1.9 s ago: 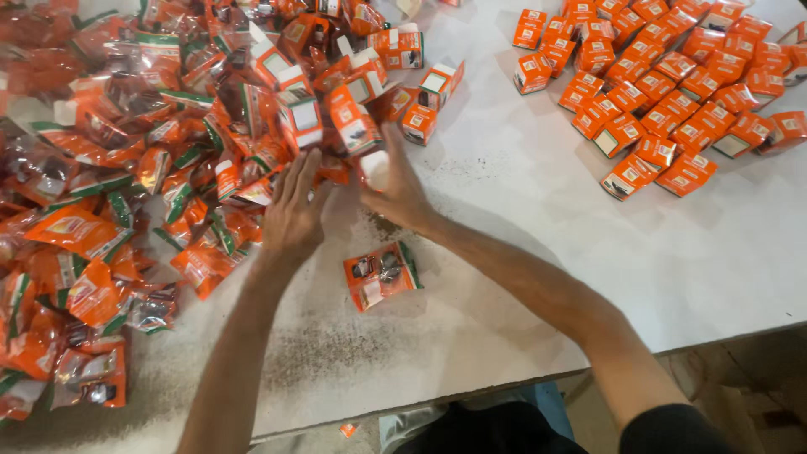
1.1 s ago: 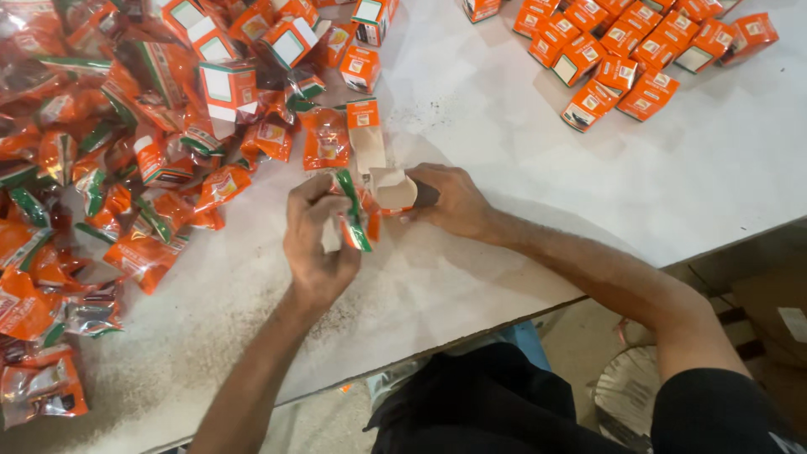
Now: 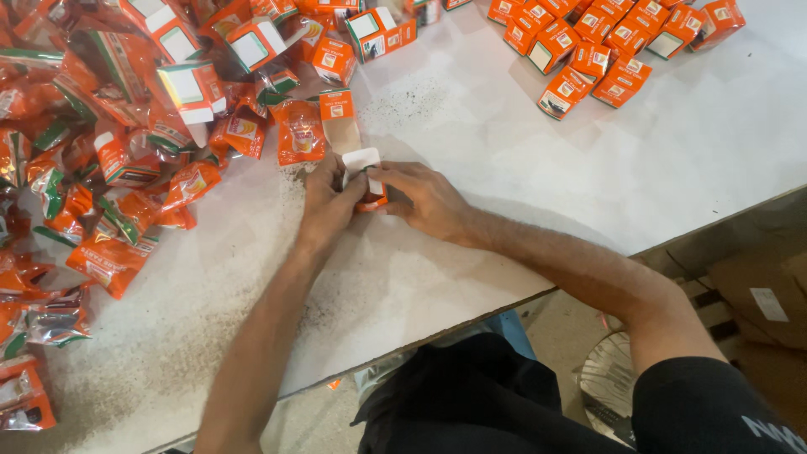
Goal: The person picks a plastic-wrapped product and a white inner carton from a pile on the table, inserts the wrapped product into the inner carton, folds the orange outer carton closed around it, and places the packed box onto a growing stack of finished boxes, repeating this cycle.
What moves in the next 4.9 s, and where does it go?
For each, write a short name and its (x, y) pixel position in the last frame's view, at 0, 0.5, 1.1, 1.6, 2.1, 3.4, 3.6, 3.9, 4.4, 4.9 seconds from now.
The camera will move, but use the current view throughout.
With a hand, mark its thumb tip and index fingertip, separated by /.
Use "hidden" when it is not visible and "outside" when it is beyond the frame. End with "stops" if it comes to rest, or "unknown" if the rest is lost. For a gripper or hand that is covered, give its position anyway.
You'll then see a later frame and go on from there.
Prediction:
small orange carton: (368, 184) (377, 185) (382, 187) (383, 189) (392, 190) (526, 41) stops
small orange carton: (338, 119) (338, 119) (338, 119) (338, 119) (338, 119) (396, 164) (386, 176) stops
orange plastic-wrapped product: (299, 132) (299, 132) (299, 132) (299, 132) (299, 132) (308, 130) (308, 123) (326, 157) (371, 174) (372, 171)
left hand: (361, 180)/(362, 168) (363, 184)/(365, 161) (367, 195)/(367, 178) (357, 181)/(358, 176) (378, 207)/(376, 191) (334, 140)/(321, 114) (334, 134)/(312, 108) (340, 182)/(326, 157) (390, 192)/(375, 167) (379, 178)/(367, 158)
right hand: (386, 211)/(372, 171) (383, 210)/(381, 178) (384, 208)/(386, 167) (385, 211)/(387, 187) (391, 210)/(395, 179) (410, 187)/(401, 133) (390, 202)/(387, 154) (393, 208)/(392, 162) (388, 210)/(386, 163) (389, 210)/(386, 171)

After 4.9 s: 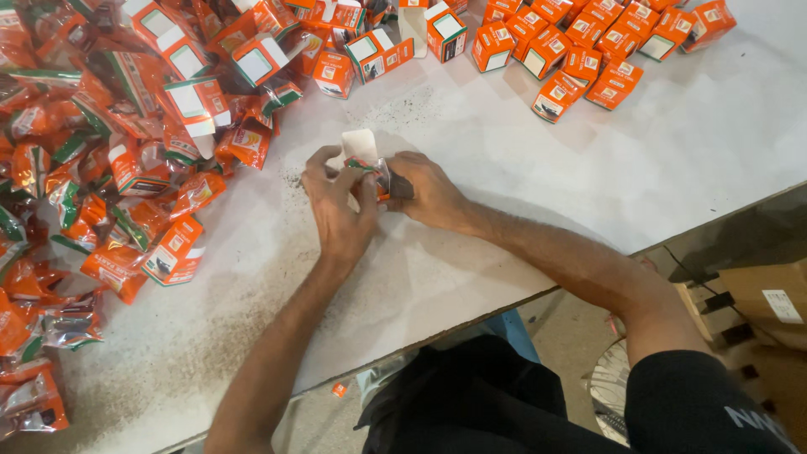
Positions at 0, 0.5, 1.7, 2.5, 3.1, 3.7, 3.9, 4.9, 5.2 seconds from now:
small orange carton: (378, 179) (372, 181) (361, 182) (373, 182) (381, 184) (482, 63) stops
small orange carton: (378, 54) (378, 54) (378, 54) (378, 54) (378, 54) (378, 43) (431, 100) (371, 170) (369, 177)
orange plastic-wrapped product: hidden hidden hidden hidden hidden hidden hidden (311, 136) (327, 168)
left hand: (369, 179)/(357, 160) (373, 178)/(363, 167) (348, 175)/(359, 171) (371, 198)/(369, 180) (369, 211)/(369, 198) (379, 49)/(379, 18) (413, 127)/(419, 97) (328, 155)/(322, 127) (337, 183)/(316, 176)
right hand: (381, 211)/(376, 173) (381, 206)/(391, 150) (386, 205)/(365, 172) (385, 201)/(389, 173) (386, 204)/(372, 169) (409, 135)/(404, 116) (439, 106)/(419, 103) (389, 193)/(376, 149) (386, 196)/(369, 158)

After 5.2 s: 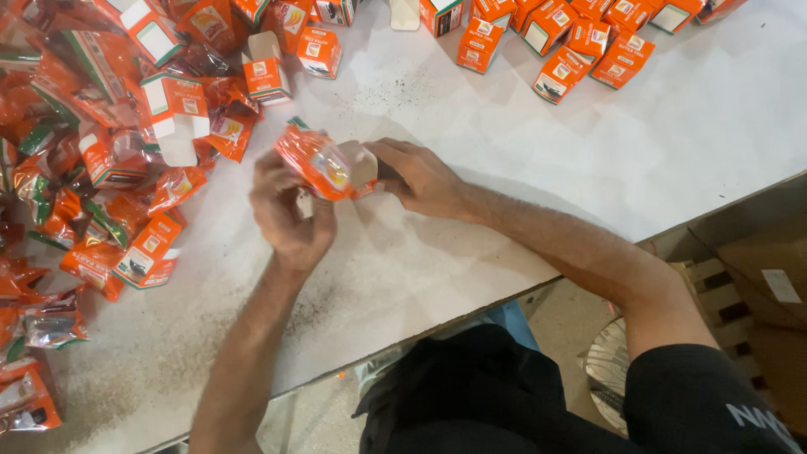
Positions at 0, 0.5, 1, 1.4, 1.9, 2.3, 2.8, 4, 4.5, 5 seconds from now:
small orange carton: (361, 169) (359, 170) (353, 170) (351, 180) (361, 182) (360, 181) (463, 24) stops
small orange carton: (266, 73) (266, 73) (266, 73) (266, 73) (266, 73) (266, 73) (275, 66) (372, 161) (369, 170) (357, 170)
orange plastic-wrapped product: (315, 161) (358, 172) (357, 168) (353, 178) hidden hidden hidden hidden hidden hidden
orange plastic-wrapped product: hidden hidden hidden hidden hidden hidden hidden (326, 146) (360, 173) (354, 168)
left hand: (326, 177)/(303, 171) (360, 180)/(348, 164) (355, 160)/(351, 148) (332, 164)/(340, 170) (357, 199)/(353, 170) (363, 202)/(354, 191) (279, 86)/(265, 40) (312, 162)/(314, 126) (363, 192)/(357, 163) (353, 167)/(331, 150)
right hand: (380, 188)/(361, 148) (377, 192)/(359, 147) (374, 191)/(364, 146) (379, 194)/(356, 167) (378, 193)/(364, 145) (375, 199)/(353, 154) (400, 131)/(411, 72) (379, 193)/(370, 142) (377, 195)/(364, 148) (373, 199)/(367, 143)

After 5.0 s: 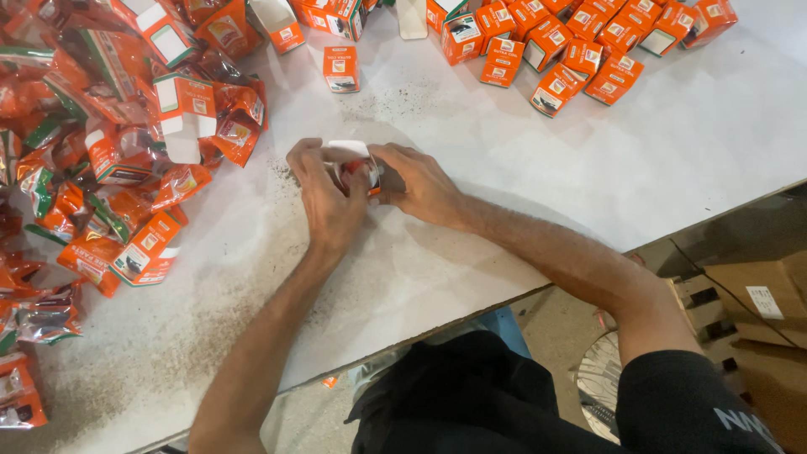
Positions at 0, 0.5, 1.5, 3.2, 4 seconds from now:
small orange carton: (359, 173) (359, 176) (367, 175) hidden (468, 58)
small orange carton: hidden hidden hidden (418, 2) (384, 180)
left hand: (355, 171)/(334, 153) (337, 173)/(346, 170) (368, 202)/(360, 188) unknown
right hand: (373, 202)/(370, 148) (377, 197)/(362, 163) (369, 194)/(369, 154) (397, 30)/outside (376, 206)/(371, 161)

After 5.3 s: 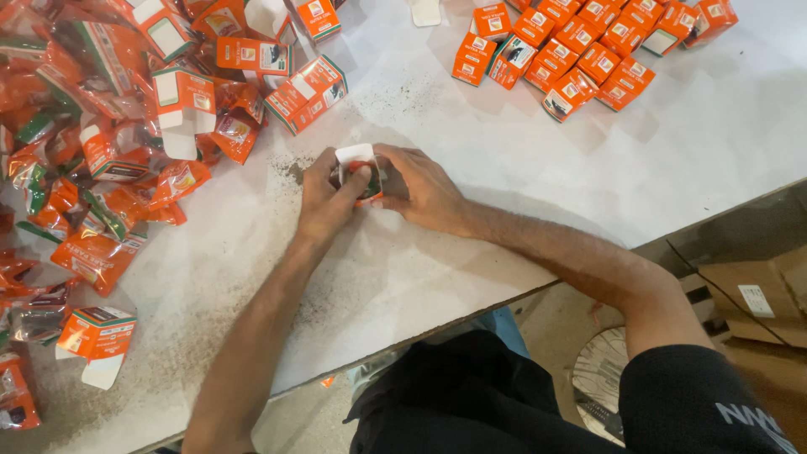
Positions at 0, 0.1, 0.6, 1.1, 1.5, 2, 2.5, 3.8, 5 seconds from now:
small orange carton: (363, 178) (368, 174) (366, 179) (376, 179) (381, 186) (493, 23) stops
small orange carton: (184, 102) (184, 102) (184, 102) (184, 102) (184, 102) (217, 119) (368, 169) (364, 177) (372, 181)
orange plastic-wrapped product: (235, 135) (235, 135) (235, 135) (235, 135) (235, 135) (235, 135) (242, 138) (363, 172) hidden
left hand: (358, 171)/(360, 163) (350, 171)/(357, 169) (356, 178)/(356, 158) (366, 195)/(364, 183) (371, 210)/(372, 201) (200, 135)/(193, 110) (265, 151)/(227, 119) (354, 174)/(344, 147) (369, 182)/(368, 165)
right hand: (377, 205)/(375, 146) (378, 202)/(381, 145) (380, 203)/(374, 176) (378, 201)/(380, 167) (383, 200)/(375, 172) (379, 176)/(391, 112) (383, 195)/(374, 141) (378, 208)/(374, 157) (383, 202)/(382, 180)

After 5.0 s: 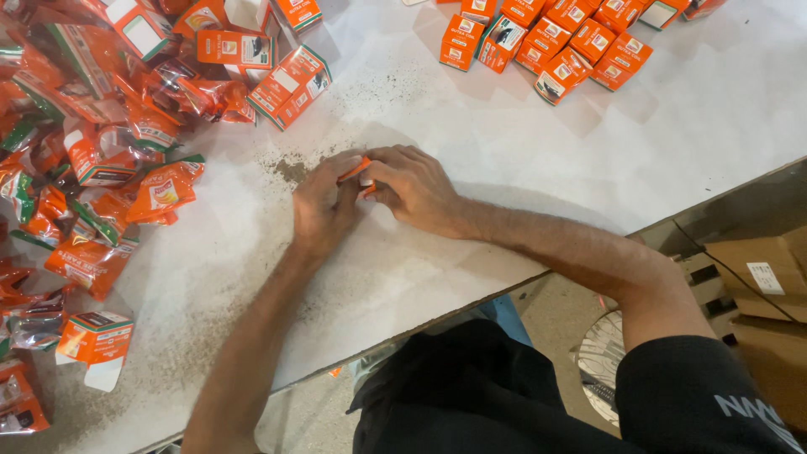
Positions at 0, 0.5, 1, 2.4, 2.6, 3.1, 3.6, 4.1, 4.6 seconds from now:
small orange carton: (361, 177) (366, 173) (425, 56) (410, 22) stops
small orange carton: (291, 87) (291, 87) (291, 87) (367, 158) (366, 167) (365, 162) (356, 169) (358, 173) (370, 171)
orange plastic-wrapped product: hidden hidden hidden (271, 136) (331, 188) (355, 168) (361, 172) hidden hidden
left hand: (358, 177)/(356, 160) (360, 197)/(356, 182) (319, 146)/(297, 106) (284, 166)/(271, 135) (333, 198)/(324, 191) (367, 180)/(354, 162) (353, 160)/(350, 153) (350, 168)/(353, 162) (365, 186)/(359, 175)
right hand: (374, 197)/(371, 174) (373, 196)/(376, 160) (398, 128)/(396, 76) (386, 181)/(376, 141) (383, 190)/(370, 138) (376, 198)/(363, 148) (382, 197)/(369, 155) (382, 195)/(368, 167) (379, 193)/(376, 160)

